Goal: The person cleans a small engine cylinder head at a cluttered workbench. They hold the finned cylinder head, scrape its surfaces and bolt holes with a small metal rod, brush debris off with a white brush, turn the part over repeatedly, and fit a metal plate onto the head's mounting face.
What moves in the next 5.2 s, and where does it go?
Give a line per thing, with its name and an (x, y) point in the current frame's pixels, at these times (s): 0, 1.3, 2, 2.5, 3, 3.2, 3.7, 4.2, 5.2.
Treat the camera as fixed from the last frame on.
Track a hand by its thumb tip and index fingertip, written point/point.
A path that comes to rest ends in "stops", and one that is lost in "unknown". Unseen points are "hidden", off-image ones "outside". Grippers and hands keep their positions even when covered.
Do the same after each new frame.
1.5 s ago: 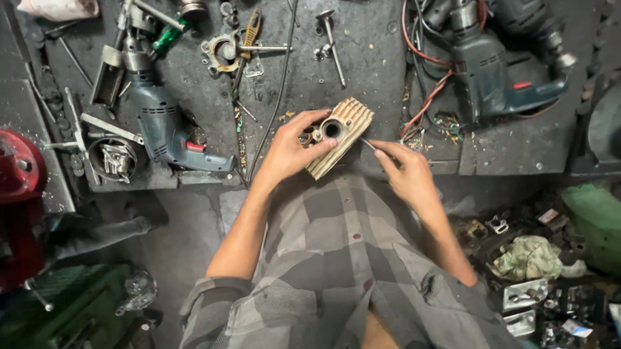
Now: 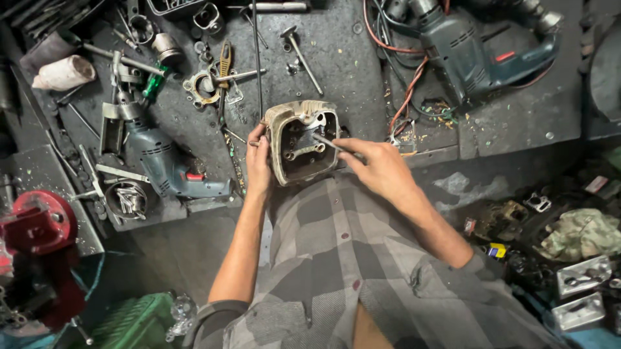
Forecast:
finned cylinder head: (303, 142) (323, 146) (323, 147) (322, 149) (324, 149) (321, 150) (319, 153) (319, 153) (323, 162)
small thin metal rod: (335, 146) (345, 131) (339, 135) (345, 134) (350, 137) (347, 138) (354, 146) (363, 157) (396, 157)
left hand: (264, 138)/(265, 123) (315, 151)/(299, 127) (314, 152)/(298, 129) (313, 154)/(298, 130) (311, 159)/(295, 131) (308, 163)/(293, 130) (211, 69)/(204, 54) outside (343, 161)/(338, 137)
right hand: (342, 157)/(337, 140) (356, 136)/(356, 127) (340, 141)/(340, 128) (359, 137)/(362, 131) (365, 138)/(366, 132) (363, 140)/(361, 129) (317, 164)/(305, 146) (387, 157)/(383, 143) (346, 176)/(357, 131)

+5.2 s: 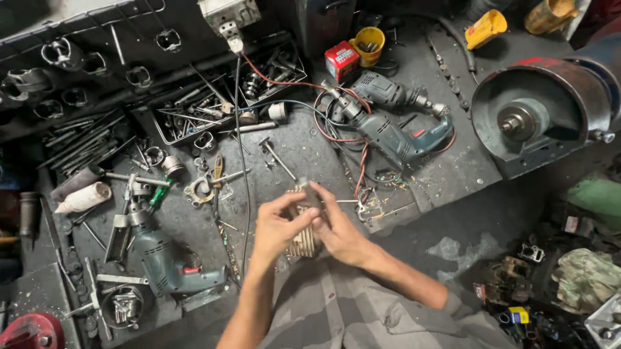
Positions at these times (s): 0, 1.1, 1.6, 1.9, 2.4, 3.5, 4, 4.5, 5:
small thin metal rod: (346, 201) (336, 200) (335, 203) (239, 206) (206, 222) hidden (226, 226) stops
flat metal bar: hidden (429, 200) (373, 199) (456, 189) (339, 181) (332, 172) stops
left hand: (312, 214)/(306, 198) (309, 200)/(307, 191) (313, 200)/(309, 191) (312, 201)/(308, 192) (243, 229)/(242, 211) (225, 166)/(206, 144) (292, 234)/(276, 219) (303, 233)/(292, 220) (296, 252)/(297, 230)
right hand: (315, 222)/(315, 187) (428, 211)/(441, 196) (386, 208)/(403, 193) (445, 194)/(457, 183) (339, 188)/(347, 169) (354, 205)/(349, 199) (304, 196)/(300, 179) (293, 202)/(290, 189) (334, 230)/(326, 219)

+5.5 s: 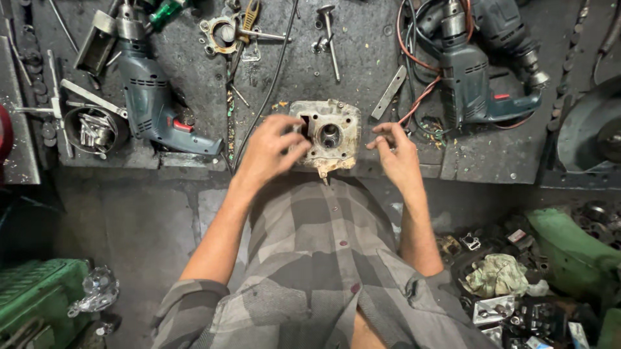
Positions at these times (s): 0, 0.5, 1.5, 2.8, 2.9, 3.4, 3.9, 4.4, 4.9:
finned cylinder head: (326, 137) (325, 137) (318, 131) (317, 132) (317, 131) (319, 131) (313, 141) (308, 129) (349, 142)
flat metal bar: (389, 93) (389, 93) (389, 93) (389, 93) (389, 93) (389, 93) (389, 93) (389, 93) (397, 104)
small engine valve: (323, 43) (323, 43) (323, 43) (409, 61) (388, 98) (343, 100) (297, 103) (385, 86) (366, 111)
left hand: (303, 148)/(302, 139) (300, 138)/(305, 101) (284, 133)/(296, 105) (285, 132)/(296, 108) (289, 132)/(291, 100) (290, 135)/(274, 96) (326, 155)/(322, 152) (299, 177)/(281, 144) (356, 180)/(343, 180)
right hand: (378, 138)/(376, 128) (357, 144)/(365, 122) (348, 131)/(352, 117) (395, 76)/(403, 61) (380, 115)/(384, 92) (350, 139)/(345, 135) (309, 111)/(303, 112) (377, 99)/(375, 96) (393, 139)/(405, 100)

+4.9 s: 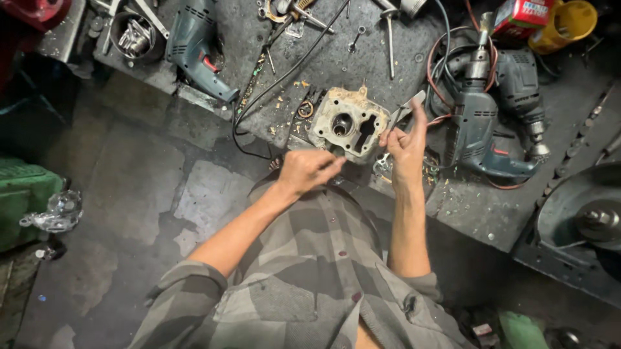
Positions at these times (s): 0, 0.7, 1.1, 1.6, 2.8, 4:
finned cylinder head: (348, 124) (310, 138) (305, 142) (305, 142) (302, 138) (304, 138)
small engine valve: (374, 107) (341, 127) (310, 136) (306, 137) (302, 142) (303, 142)
left hand: (341, 162)/(329, 159) (299, 168)/(284, 137) (289, 170)/(271, 143) (286, 158)/(291, 149) stops
right hand: (387, 131)/(411, 103) (345, 129)/(349, 125) (311, 135)/(317, 136) (307, 138)/(311, 134) (296, 156)/(298, 143) (298, 150)/(301, 138)

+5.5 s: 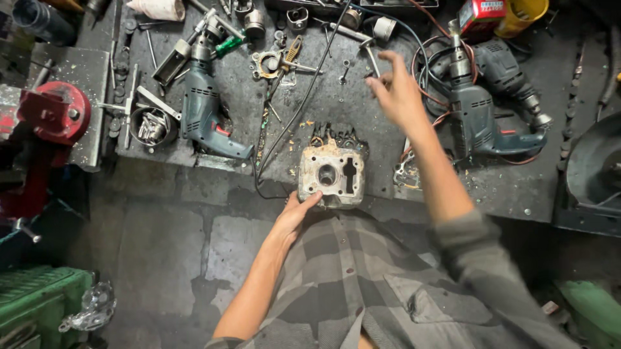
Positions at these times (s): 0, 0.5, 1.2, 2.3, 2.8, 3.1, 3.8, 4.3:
finned cylinder head: (332, 174) (332, 176) (358, 152) (336, 169) (331, 168) stops
small engine valve: (343, 77) (345, 79) (419, 150) (359, 158) (347, 161) (341, 162) stops
left hand: (319, 194)/(314, 186) (326, 210)/(298, 179) (330, 128)/(365, 118) (319, 200)/(328, 153) (318, 197)/(325, 193) (324, 191)/(330, 184) stops
right hand: (371, 84)/(378, 67) (343, 69)/(353, 59) (427, 156)/(430, 154) (356, 159)/(365, 141) (346, 160)/(354, 155) (340, 162)/(348, 155) (340, 179)/(339, 167) (338, 177)/(338, 168)

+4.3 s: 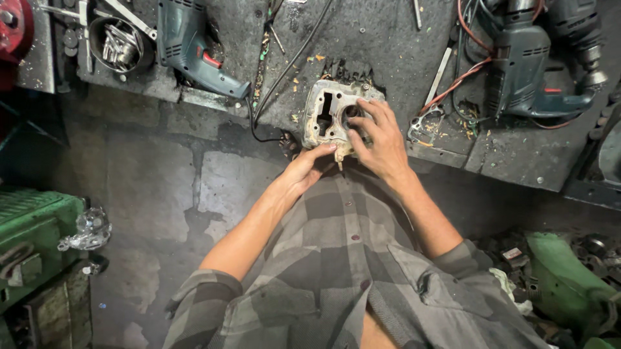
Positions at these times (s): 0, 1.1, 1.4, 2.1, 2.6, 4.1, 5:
left hand: (332, 148)/(336, 138) (333, 147)/(334, 135) (333, 148)/(335, 137) (334, 147)/(337, 138) (333, 148)/(337, 137) (238, 162)/(242, 160) (263, 117)/(260, 111)
right hand: (351, 134)/(352, 122) (351, 129)/(354, 118) (351, 130)/(354, 118) (348, 133)/(350, 121) (347, 133)/(349, 121) outside (487, 83)/(488, 69)

